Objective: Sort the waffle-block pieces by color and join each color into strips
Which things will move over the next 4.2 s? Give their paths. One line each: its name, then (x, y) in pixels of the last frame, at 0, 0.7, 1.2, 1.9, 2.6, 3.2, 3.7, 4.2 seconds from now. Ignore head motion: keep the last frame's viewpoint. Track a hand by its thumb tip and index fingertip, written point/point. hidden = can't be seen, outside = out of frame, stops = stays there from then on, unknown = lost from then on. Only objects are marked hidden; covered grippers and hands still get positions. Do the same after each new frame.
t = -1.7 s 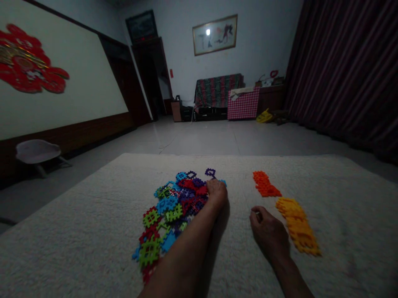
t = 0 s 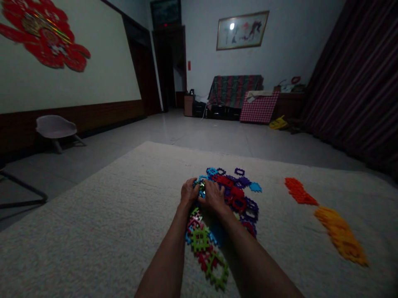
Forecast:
bunch of green waffle pieces: (202, 188) (209, 181) (223, 184) (223, 184) (206, 180) (200, 180) (218, 182) (248, 208)
left hand: (197, 186)/(197, 179) (205, 181)/(204, 177) (219, 187)/(221, 189) (220, 187)/(219, 189) (208, 179)/(206, 183) (203, 177)/(200, 181) (218, 183)/(217, 184) (247, 198)/(245, 206)
right hand: (200, 195)/(204, 181) (207, 189)/(208, 174) (222, 193)/(224, 179) (233, 194)/(231, 197) (234, 199)/(229, 183) (216, 194)/(213, 192) (233, 187)/(228, 187) (254, 202)/(250, 202)

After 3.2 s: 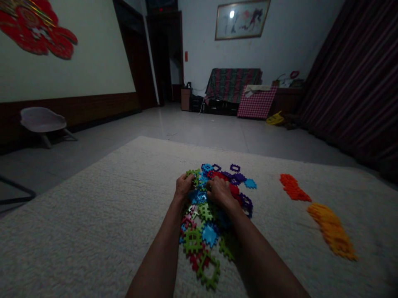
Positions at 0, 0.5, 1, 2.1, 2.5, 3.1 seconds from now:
bunch of green waffle pieces: (193, 176) (213, 180) (244, 207) (285, 221) stops
left hand: (197, 174)/(195, 177) (212, 180)/(211, 181) (241, 196)/(239, 203) (192, 203)/(192, 194) (192, 206)/(192, 194) (196, 195)/(197, 187)
right hand: (211, 191)/(207, 188) (228, 184)/(223, 184) (249, 199)/(245, 199) (214, 220)/(208, 203) (200, 218)/(199, 204) (215, 201)/(210, 195)

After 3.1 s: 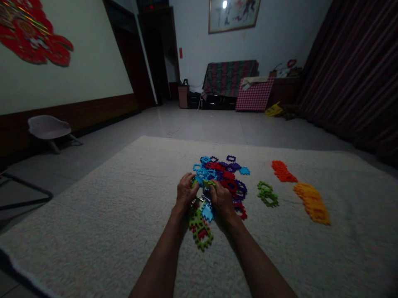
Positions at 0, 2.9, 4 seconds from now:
left hand: (196, 183)/(197, 176) (212, 205)/(214, 193) (193, 198)/(195, 197)
right hand: (212, 186)/(208, 182) (227, 204)/(220, 197) (223, 209)/(217, 197)

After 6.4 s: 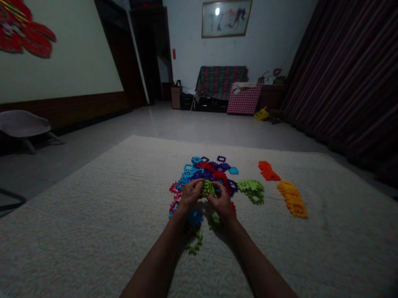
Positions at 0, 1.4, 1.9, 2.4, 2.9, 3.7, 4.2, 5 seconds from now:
green open-frame waffle piece: (194, 242) (194, 242) (194, 242) (194, 242) (187, 237) (190, 228) (206, 211) (228, 189)
green window waffle piece: (182, 222) (182, 222) (182, 222) (182, 222) hidden hidden (194, 205) hidden
bunch of green waffle pieces: (209, 189) (249, 183) stops
solid light blue waffle piece: (195, 219) (195, 219) (195, 219) (192, 217) (195, 207) stops
left hand: (204, 183)/(205, 182) (195, 184)/(196, 181) (184, 197)/(186, 193) (177, 223)/(182, 214) (181, 212)/(184, 206) (185, 201)/(190, 196) (191, 195)/(197, 190) (224, 184)/(227, 181)
right hand: (207, 193)/(211, 184) (251, 178)/(252, 173) (204, 214)/(197, 203) (197, 229)/(188, 221) (191, 242)/(189, 225) (196, 231)/(192, 220) unknown

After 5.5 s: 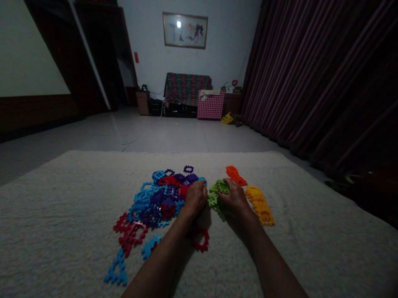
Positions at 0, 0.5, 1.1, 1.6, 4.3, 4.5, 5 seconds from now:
left hand: (205, 186)/(207, 181) (208, 206)/(207, 194) (209, 183)/(211, 181) (197, 187)/(198, 187) (203, 182)/(205, 177) (212, 185)/(214, 180) (206, 183)/(209, 179)
right hand: (217, 190)/(220, 179) (215, 203)/(213, 184) (214, 199)/(212, 185) (215, 199)/(212, 187) (220, 201)/(217, 181) (222, 202)/(218, 185) (220, 201)/(216, 187)

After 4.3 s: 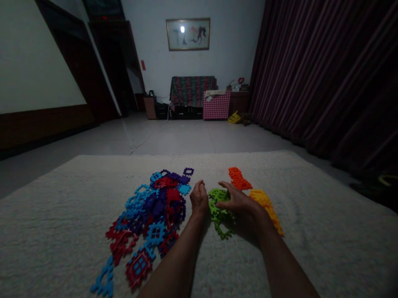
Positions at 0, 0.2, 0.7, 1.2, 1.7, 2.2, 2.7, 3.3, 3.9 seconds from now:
small green waffle piece: hidden hidden hidden (216, 191) (218, 178) (217, 175) stops
left hand: (202, 185)/(205, 180) (211, 188)/(214, 183) (205, 186)/(209, 182) (202, 184)/(206, 180) (201, 184)/(204, 180) (200, 185)/(203, 180) (201, 186)/(204, 180) (201, 187)/(204, 180) (194, 187)/(198, 181)
right hand: (220, 206)/(218, 183) (222, 207)/(218, 188) (220, 206)/(216, 190) (216, 199)/(213, 183) (221, 183)/(218, 170) (221, 179)/(219, 177) (216, 197)/(215, 184) (220, 204)/(218, 198) (220, 204)/(217, 197)

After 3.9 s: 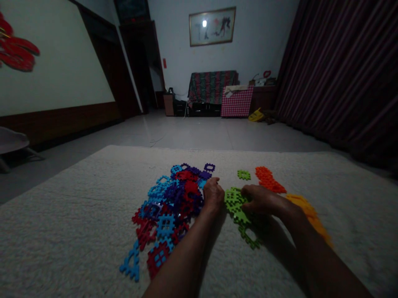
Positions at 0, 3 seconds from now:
right hand: (245, 206)/(242, 198) (243, 179)/(235, 168)

